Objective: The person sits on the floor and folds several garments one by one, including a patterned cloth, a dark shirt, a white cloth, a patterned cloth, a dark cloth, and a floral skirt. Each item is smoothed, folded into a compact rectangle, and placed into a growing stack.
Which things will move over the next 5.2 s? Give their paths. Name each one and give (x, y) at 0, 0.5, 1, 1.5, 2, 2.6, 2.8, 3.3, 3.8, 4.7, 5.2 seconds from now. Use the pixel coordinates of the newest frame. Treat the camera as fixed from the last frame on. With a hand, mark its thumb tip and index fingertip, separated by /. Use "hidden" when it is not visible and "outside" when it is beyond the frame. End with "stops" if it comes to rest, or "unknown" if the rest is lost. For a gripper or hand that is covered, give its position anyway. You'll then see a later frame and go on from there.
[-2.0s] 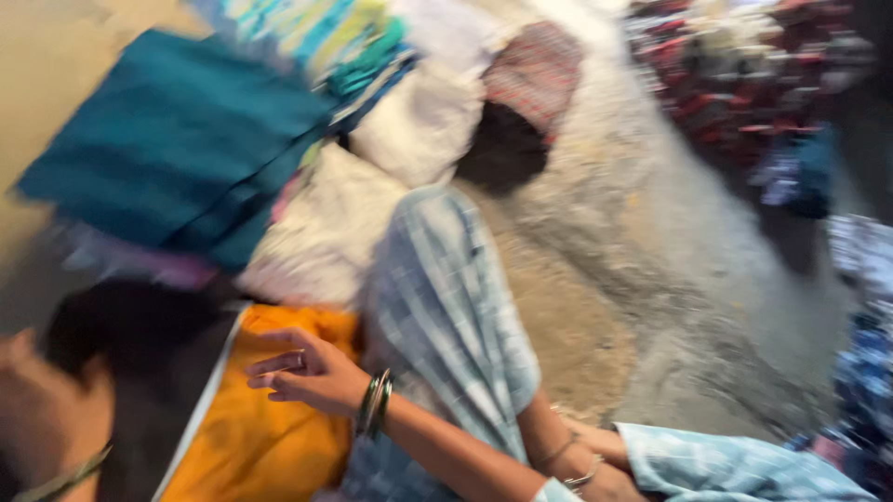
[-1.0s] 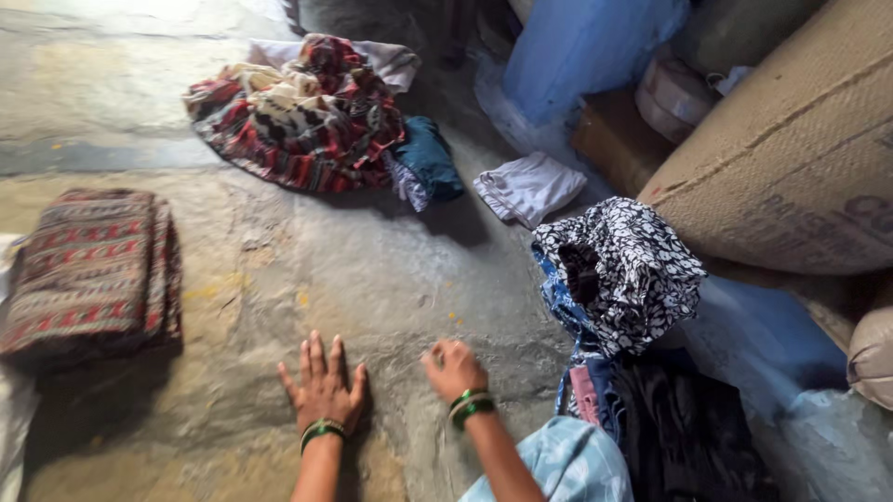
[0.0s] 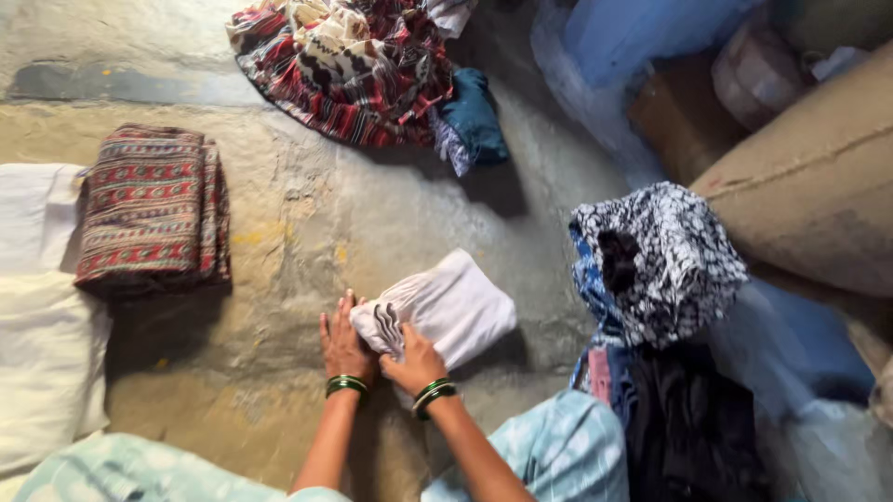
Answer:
pale white leggings: (440, 310) (402, 384) (404, 379) (384, 391) (383, 389) (387, 404) (385, 394) (410, 369) (423, 390) (418, 381) (414, 395)
left hand: (368, 331)/(357, 300) (343, 396)/(334, 374) (219, 368)/(223, 339) (242, 404)/(228, 358) (234, 379)/(238, 361) (406, 434)/(406, 410) (392, 378)/(379, 350) (324, 400)/(315, 411) (352, 380)/(348, 373) (349, 413)/(297, 348) (334, 416)/(329, 392)
right hand: (382, 354)/(398, 333) (387, 375)/(381, 372) (570, 302)/(576, 288) (354, 401)/(376, 354) (426, 345)/(429, 330) (394, 338)/(404, 316) (384, 331)/(394, 291) (505, 332)/(515, 314) (400, 354)/(390, 351) (500, 325)/(537, 306) (523, 347)/(536, 335)

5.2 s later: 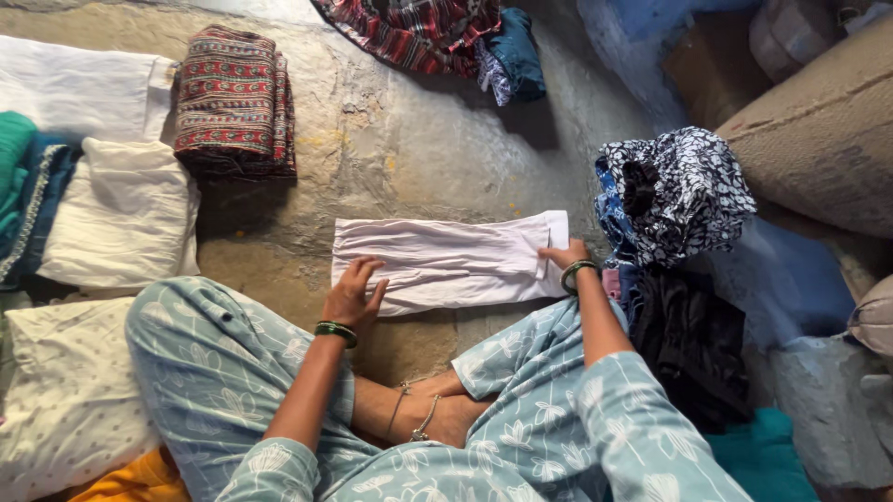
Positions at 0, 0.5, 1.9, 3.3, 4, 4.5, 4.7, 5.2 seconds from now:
pale white leggings: (449, 262) (394, 267) (407, 297) (151, 215) (138, 220) stops
purple-and-white animal-print garment: (493, 72) (493, 72) (493, 72) (493, 72) (493, 72) (493, 72) (505, 61) (433, 221)
dark teal folded garment: (519, 53) (519, 53) (519, 53) (519, 53) (519, 53) (519, 53) (528, 42) (464, 193)
left hand: (383, 280)/(378, 265) (314, 241)/(355, 240) (399, 301)/(342, 266) (117, 237)/(71, 191) (414, 268)/(364, 215) (412, 268)/(365, 209) (411, 271)/(365, 218) (398, 256)/(373, 207)
right hand: (539, 252)/(552, 246) (362, 247)/(380, 243) (420, 291)/(437, 258) (417, 301)/(419, 265) (463, 226)/(466, 202) (493, 113)/(525, 62) (512, 102)/(519, 63) (469, 285)/(455, 233)

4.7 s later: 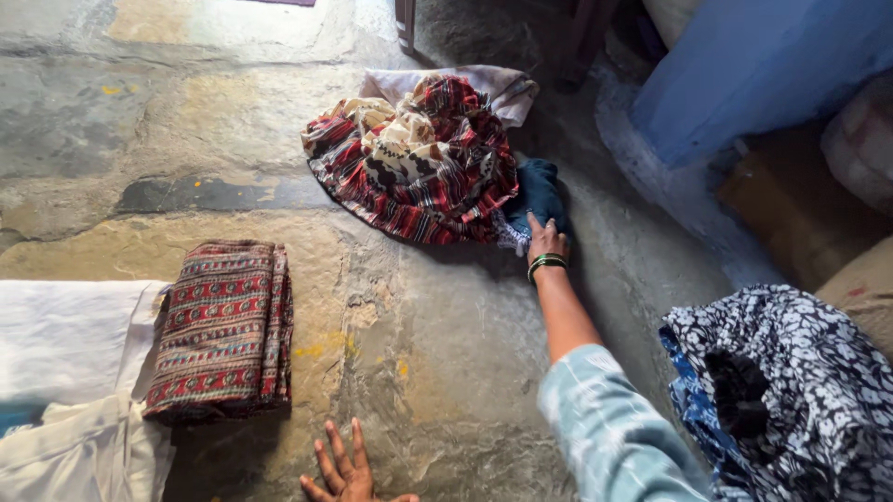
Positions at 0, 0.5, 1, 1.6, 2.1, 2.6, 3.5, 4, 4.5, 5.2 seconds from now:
purple-and-white animal-print garment: (511, 234) outside (398, 497) (485, 493) (564, 494) (522, 484) outside outside outside outside
dark teal folded garment: (537, 199) (461, 452) (455, 437) (541, 459) (560, 447) stops
left hand: (415, 487)/(354, 423) (399, 463)/(365, 401) (433, 473)/(430, 462) (480, 463)/(449, 445) (517, 457)/(480, 427) (454, 423)/(440, 401) (472, 498)/(460, 455) outside/(443, 466) outside outside/(358, 474)
right hand: (528, 247)/(532, 206) outside/(461, 487) outside/(467, 430) (580, 470)/(537, 452) (626, 471)/(583, 440) (579, 467)/(551, 448) outside outside outside outside

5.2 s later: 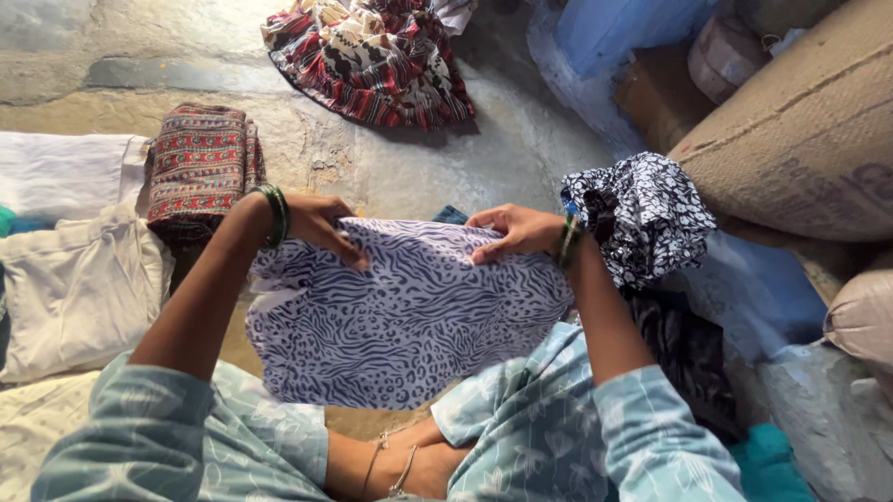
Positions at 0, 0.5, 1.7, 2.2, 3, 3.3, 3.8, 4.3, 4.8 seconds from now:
purple-and-white animal-print garment: (405, 310) (402, 294) (379, 279) (373, 282) (344, 275) (329, 279) (331, 285) (342, 305) (170, 252)
left hand: (351, 262)/(341, 245) (353, 284)/(356, 237) (313, 320)/(338, 302) (338, 286)/(315, 280) (330, 267)/(351, 256) (270, 271)/(294, 270) (331, 301)/(275, 283) (337, 311)/(339, 316) (101, 261)/(128, 252)
right hand: (481, 257)/(467, 246) (467, 269)/(475, 257) (479, 327)/(452, 302) (435, 270)/(450, 237) (398, 262)/(421, 232) (287, 303)/(305, 262) (333, 303)/(342, 271) (383, 315)/(405, 280) (439, 341)/(450, 317)

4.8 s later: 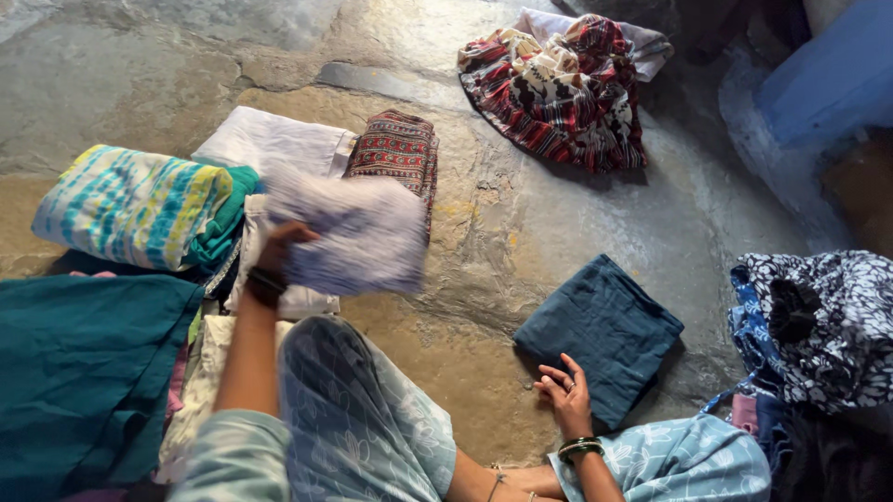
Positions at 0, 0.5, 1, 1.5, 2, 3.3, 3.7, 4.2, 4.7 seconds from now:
purple-and-white animal-print garment: (349, 234) (290, 238) (270, 241) stops
dark teal folded garment: (600, 335) (600, 335) (585, 324) (531, 333) (509, 341) (525, 352) (455, 322) (18, 357) (72, 387)
left hand: (290, 226)/(308, 224) (262, 252)/(257, 260) (344, 278)/(322, 251) (447, 306)/(481, 310) (467, 330)/(432, 313) (479, 355)/(457, 343) (399, 328)/(401, 335) (21, 428)/(39, 424) (66, 436)/outside
right hand: (548, 380)/(563, 357) (540, 373)/(553, 351) (554, 368)/(553, 327) (584, 350)/(573, 337) (552, 355)/(577, 357) (548, 372)/(583, 377) (515, 317)/(512, 302) (113, 258)/(122, 219) (147, 286)/(114, 256)

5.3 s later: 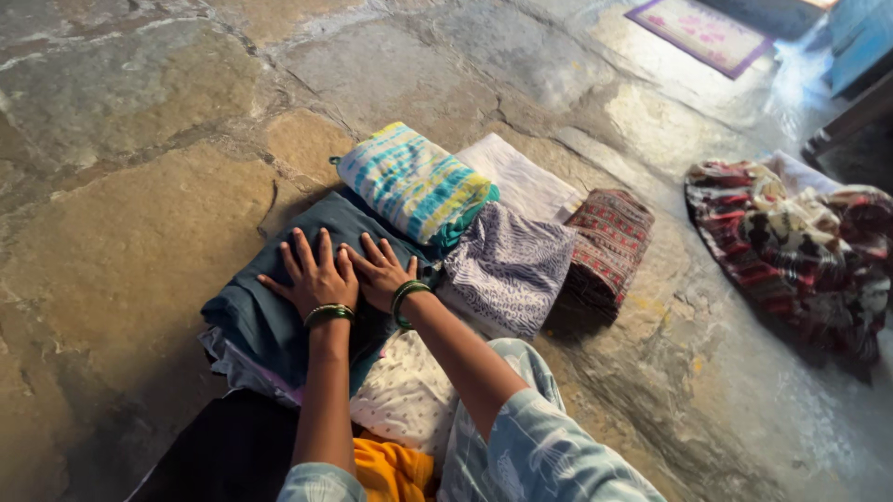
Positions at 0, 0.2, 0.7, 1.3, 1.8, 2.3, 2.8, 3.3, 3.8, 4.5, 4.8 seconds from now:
dark teal folded garment: (310, 286) (290, 288) (345, 264) hidden hidden hidden hidden hidden hidden hidden hidden
red and cream floral skirt: (793, 248) (793, 248) (793, 248) (793, 248) (748, 270) (730, 417) outside outside outside outside outside
left hand: (340, 253)/(321, 232) (351, 254)/(311, 226) (375, 264)/(342, 241) (716, 328)/(748, 306) (681, 324)/(681, 324) (646, 491)/(650, 460) outside/(664, 444) outside (663, 479)/(673, 471) (597, 383)/(596, 370) (627, 451)/(597, 406)
right hand: (351, 281)/(343, 248) (357, 291)/(361, 250) (620, 399)/(639, 386) (669, 448)/(700, 433) (700, 449)/(727, 440) (698, 480)/(720, 479) outside (772, 489)/(780, 467) outside outside outside

